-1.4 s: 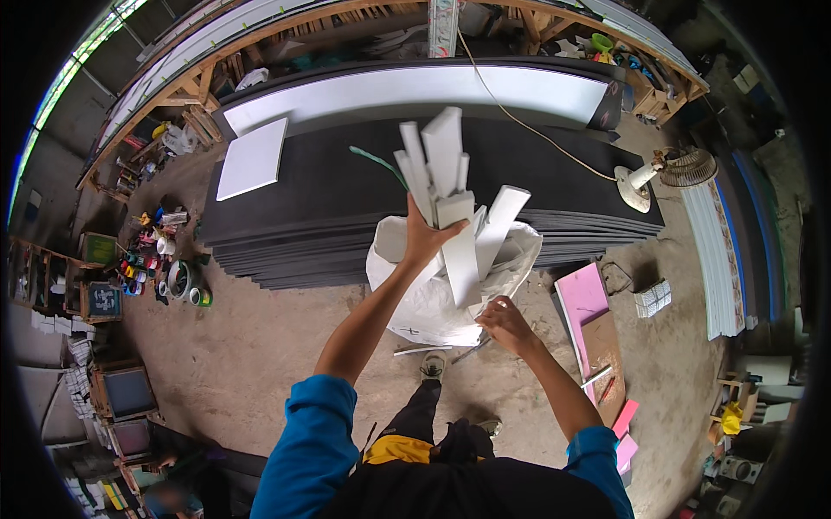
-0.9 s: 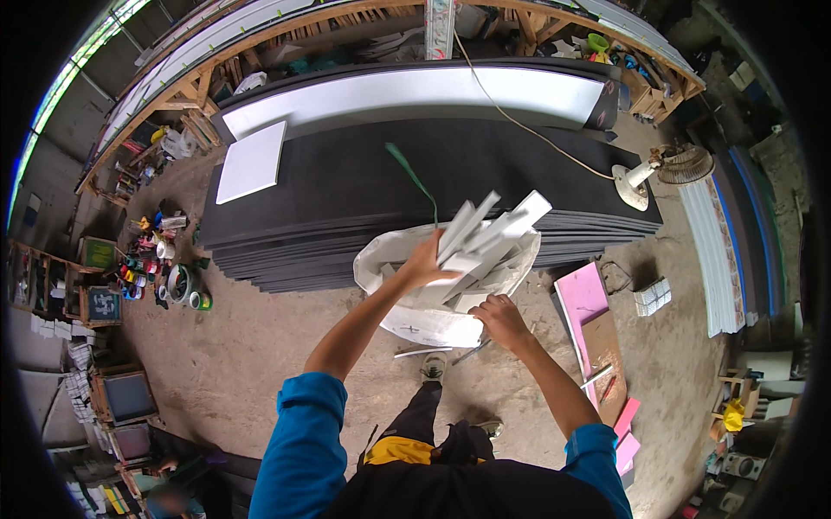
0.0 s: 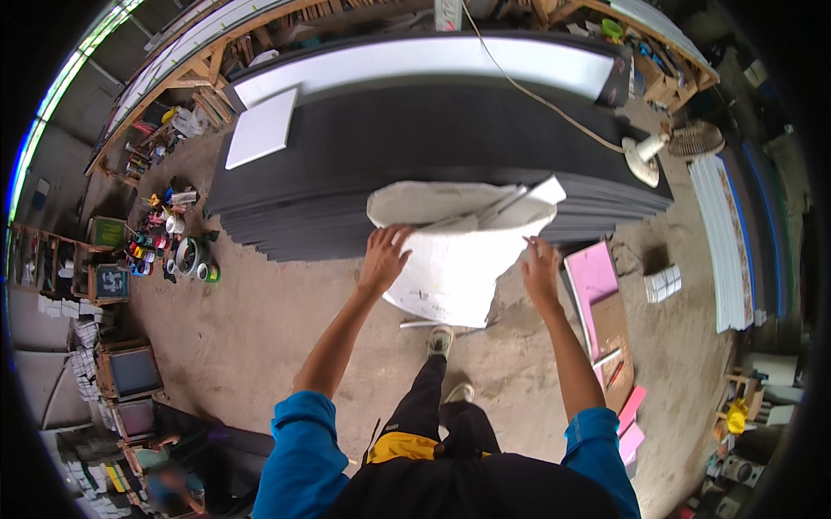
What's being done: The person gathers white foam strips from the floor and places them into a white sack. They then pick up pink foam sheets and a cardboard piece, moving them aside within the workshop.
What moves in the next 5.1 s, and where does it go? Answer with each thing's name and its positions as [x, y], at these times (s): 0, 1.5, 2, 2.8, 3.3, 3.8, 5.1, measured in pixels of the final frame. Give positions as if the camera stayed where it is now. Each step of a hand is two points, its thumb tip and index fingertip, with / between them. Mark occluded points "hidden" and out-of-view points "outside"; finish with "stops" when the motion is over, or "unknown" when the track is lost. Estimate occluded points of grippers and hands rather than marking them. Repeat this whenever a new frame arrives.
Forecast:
thin white foam strip: [423, 323] [429, 341] [356, 246] hidden hidden hidden hidden
small dark foam scrap: [478, 328] [486, 340] [578, 286] hidden hidden hidden hidden
left hand: [409, 250]/[413, 233] [421, 345]/[421, 339] [373, 248]/[343, 235] [484, 303]/[490, 296] [451, 382]/[452, 382] [564, 436]/[564, 437] [604, 440]/[614, 437]
right hand: [523, 261]/[526, 239] [485, 342]/[486, 340] [576, 272]/[579, 268] [504, 343]/[513, 333] [461, 504]/[463, 500] [523, 504]/[523, 499] [598, 457]/[602, 465]

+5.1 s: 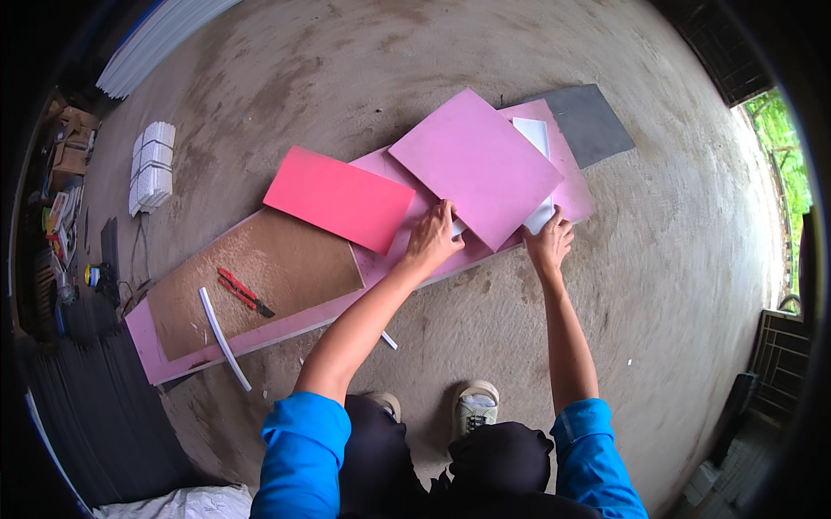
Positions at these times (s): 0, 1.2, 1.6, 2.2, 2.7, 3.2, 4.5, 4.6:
wide textured white foam piece: [536, 175] [307, 328] [321, 316] [326, 361] [319, 369] [299, 369] [295, 377] [295, 377]
short white foam strip: [456, 227] hidden hidden [350, 329] [335, 338] [329, 356] stops
small white foam scrap: [388, 340] [320, 360] [312, 348] [372, 314] hidden hidden hidden hidden
long narrow white foam strip: [222, 340] [222, 340] [222, 340] [215, 326] [258, 359] [271, 374] [260, 377] [258, 378]
left hand: [460, 239]/[451, 210] [313, 356]/[300, 355] [308, 357]/[299, 355] [249, 353]/[239, 355] [279, 383]/[268, 378] [293, 398]/[286, 398] stops
right hand: [525, 232]/[555, 209] [375, 336]/[369, 314] [375, 324]/[380, 307] [394, 328]/[380, 316] [376, 334]/[348, 319] [371, 357]/[338, 333] [360, 364]/[328, 332] [360, 364]/[329, 333]

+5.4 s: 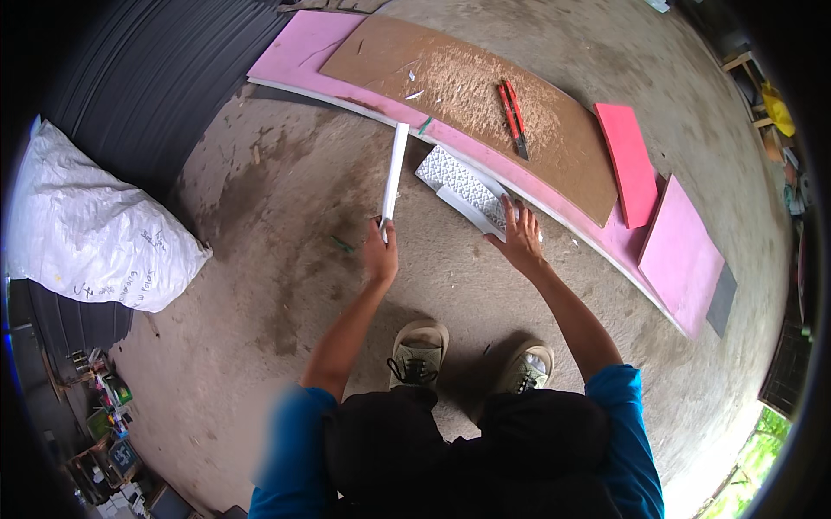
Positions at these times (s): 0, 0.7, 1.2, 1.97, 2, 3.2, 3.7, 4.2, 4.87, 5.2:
wide textured white foam piece: [465, 189] [510, 117] hidden hidden hidden [29, 227] hidden hidden hidden hidden
short white foam strip: [470, 213] [509, 242] hidden hidden hidden hidden hidden hidden hidden hidden
long narrow white foam strip: [393, 179] [460, 150] hidden hidden hidden hidden hidden hidden hidden hidden
left hand: [390, 222]/[382, 220] [440, 196]/[444, 197] unknown
right hand: [488, 237]/[508, 194] [500, 195]/[511, 169] unknown

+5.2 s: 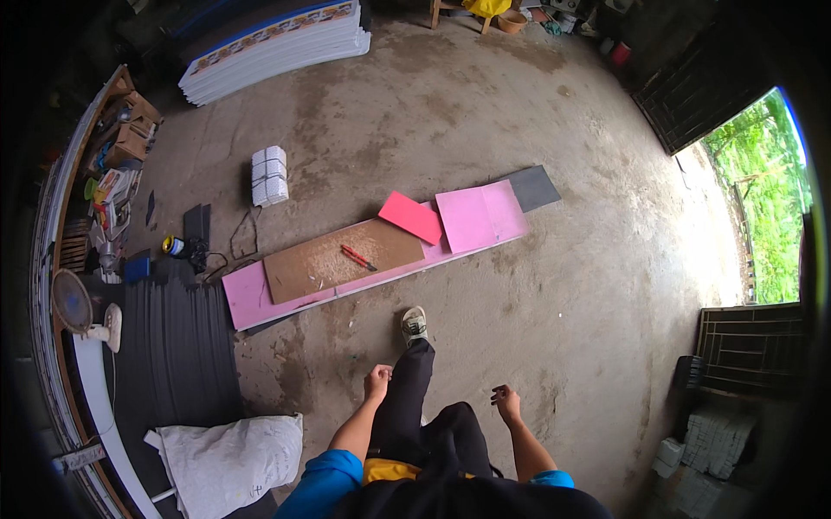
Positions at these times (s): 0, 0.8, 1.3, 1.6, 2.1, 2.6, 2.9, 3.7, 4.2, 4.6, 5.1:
coral red foam sheet: [410, 217] [413, 217] [378, 217] [407, 226] [397, 243] [397, 243] [397, 243] [397, 243] [401, 242] [401, 240] [401, 233]
square pink foam sheet: [467, 218] [461, 218] [439, 222] [423, 220] [403, 238] [403, 238] [403, 238] [403, 238] [403, 238] [401, 230] [398, 203]
red utility knife: [358, 257] [358, 257] [358, 257] [358, 257] [353, 255] [403, 247] [406, 242] [405, 249] [409, 239] [414, 238] [414, 225]
left hand: [389, 366]/[392, 366] [411, 225]/[395, 223] [368, 225]/[361, 221] [392, 224]/[387, 220] [360, 258]/[346, 256] [403, 249]/[401, 241] [396, 238]/[392, 234] [400, 238]/[403, 237] [396, 245]/[378, 244] [399, 242]/[386, 242] [401, 240]/[384, 237]
right hand: [499, 388]/[495, 388] [472, 233]/[496, 221] [475, 219]/[480, 215] [448, 215]/[452, 209] [419, 234]/[417, 223] [408, 247]/[404, 240] [411, 242]/[414, 253] [411, 255]/[407, 253] [411, 239]/[415, 242] [415, 240]/[417, 244] [419, 234]/[420, 224]

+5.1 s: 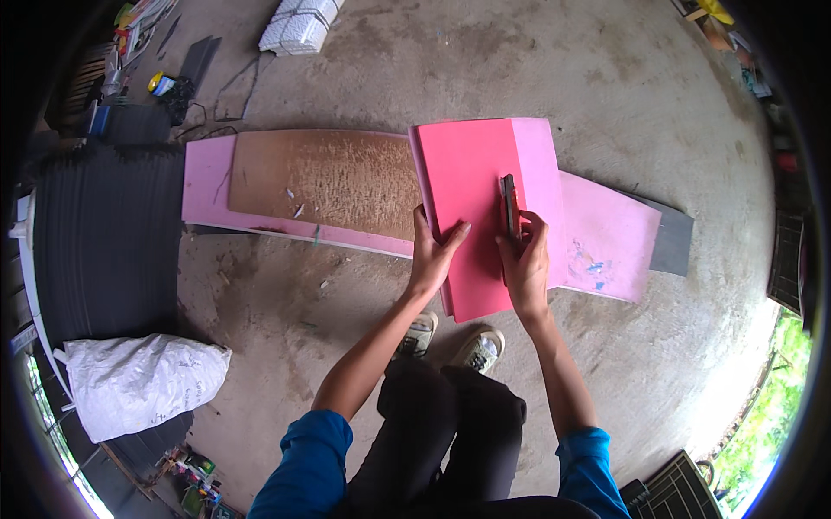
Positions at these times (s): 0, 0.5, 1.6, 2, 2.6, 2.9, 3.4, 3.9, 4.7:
coral red foam sheet: [473, 217] hidden [58, 429] [50, 361] [52, 356] [49, 355] [49, 355] [49, 355] hidden
square pink foam sheet: [540, 195] hidden hidden [37, 345] [45, 335] [46, 330] [46, 330] hidden hidden
red utility knife: [510, 218] hidden [54, 422] [45, 351] [51, 350] [49, 344] [49, 344] hidden hidden
brown cardboard piece: [335, 179] [335, 179] [335, 179] [335, 179] [335, 179] [335, 179] [335, 179] [335, 179] [362, 190]
left hand: [465, 225]/[434, 196] outside/[124, 491] [63, 423]/[68, 419] [56, 353]/[66, 355] [65, 343]/[65, 355] [62, 352]/[54, 352] [178, 396]/[180, 393] [228, 299]/[228, 291] [270, 199]/[242, 192]

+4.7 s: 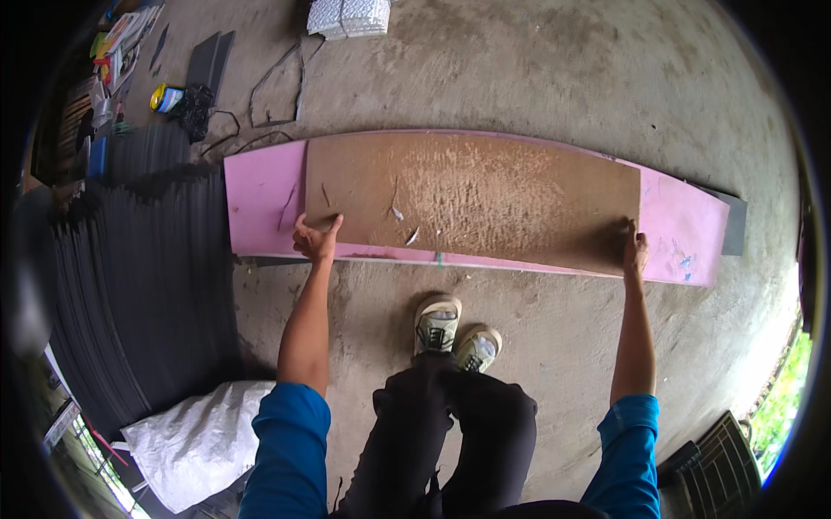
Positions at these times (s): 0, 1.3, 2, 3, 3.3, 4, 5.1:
brown cardboard piece: [473, 199] hidden outside outside outside outside outside

